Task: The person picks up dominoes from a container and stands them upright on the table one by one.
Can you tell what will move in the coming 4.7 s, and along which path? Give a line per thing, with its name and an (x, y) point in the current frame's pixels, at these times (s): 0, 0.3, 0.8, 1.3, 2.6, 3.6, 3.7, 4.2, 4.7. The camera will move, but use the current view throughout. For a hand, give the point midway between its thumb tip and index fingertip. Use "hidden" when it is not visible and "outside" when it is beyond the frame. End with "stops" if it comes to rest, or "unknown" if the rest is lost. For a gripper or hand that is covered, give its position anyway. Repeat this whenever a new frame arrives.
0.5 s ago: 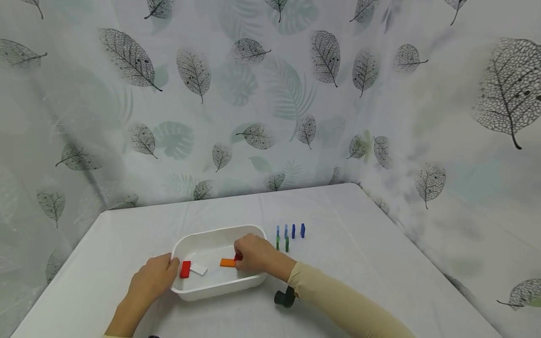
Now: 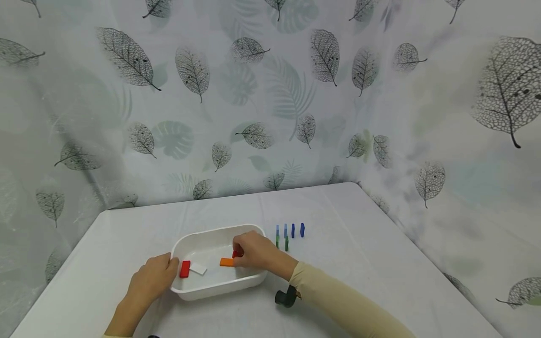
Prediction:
dark red domino: (237, 253) (237, 250) (239, 245) (243, 239) (269, 230) (288, 229) (290, 230) (292, 234) (294, 237)
right hand: (236, 259) (238, 255) (238, 247) (244, 242) (271, 229) (288, 228) (290, 229) (294, 232) (296, 235)

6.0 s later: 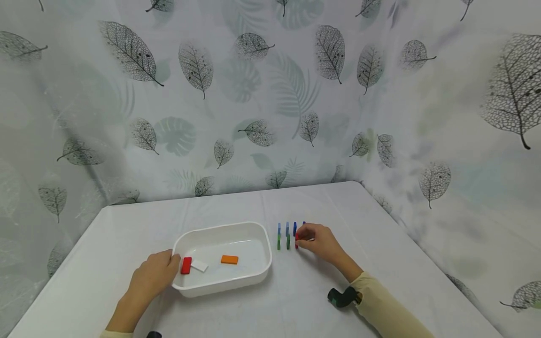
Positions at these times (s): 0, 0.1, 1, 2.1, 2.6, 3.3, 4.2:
right hand: (298, 240) (298, 240) (297, 231) (262, 229) (238, 232) (224, 245) (223, 257)

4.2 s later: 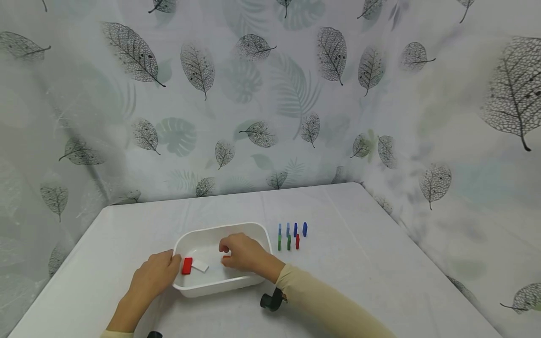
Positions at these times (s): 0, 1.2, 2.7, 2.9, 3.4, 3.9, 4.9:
orange domino: hidden (226, 258) (230, 247) (233, 244) (239, 239) (247, 234) (267, 230)
right hand: (224, 258) (227, 263) (231, 250) (233, 249) (239, 242) (247, 237) (268, 231)

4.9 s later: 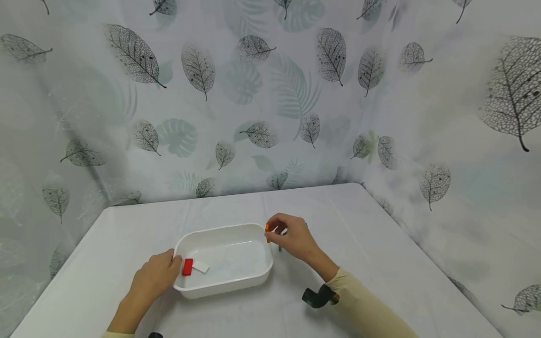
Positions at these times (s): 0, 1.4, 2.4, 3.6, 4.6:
orange domino: (268, 231) (297, 226) (307, 236) (307, 240) hidden
right hand: (269, 232) (297, 227) (309, 235) (311, 238) (273, 233)

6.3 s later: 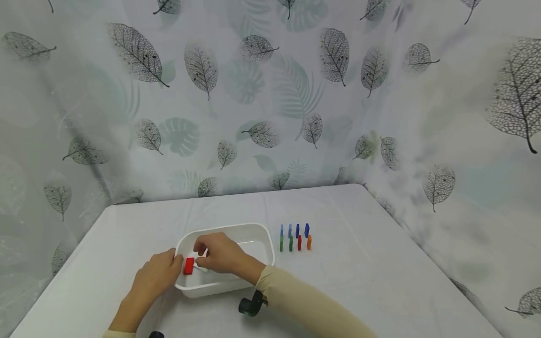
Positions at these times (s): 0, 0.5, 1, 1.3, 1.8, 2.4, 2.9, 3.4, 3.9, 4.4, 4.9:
bright red domino: (188, 266) (188, 266) (189, 265) (188, 262) (188, 262) (199, 277) (196, 260) (204, 253) (216, 249) (236, 240) (249, 238)
right hand: (199, 257) (195, 259) (192, 269) (191, 268) (191, 270) (199, 270) (197, 264) (204, 253) (216, 248) (236, 238) (250, 235)

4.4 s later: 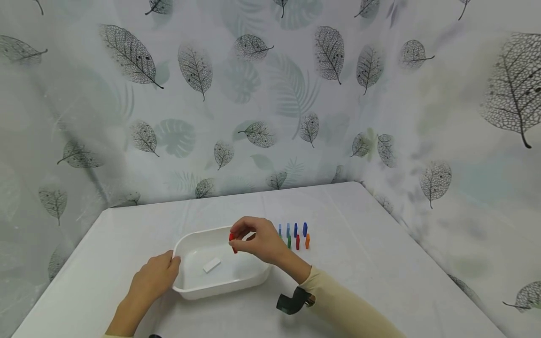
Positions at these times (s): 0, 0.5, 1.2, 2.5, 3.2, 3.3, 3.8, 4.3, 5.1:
bright red domino: (232, 241) (246, 239) (268, 240) (280, 255) stops
right hand: (233, 239) (247, 236) (269, 237) (282, 252) (284, 256) (284, 256) (281, 246) (240, 244) (203, 253)

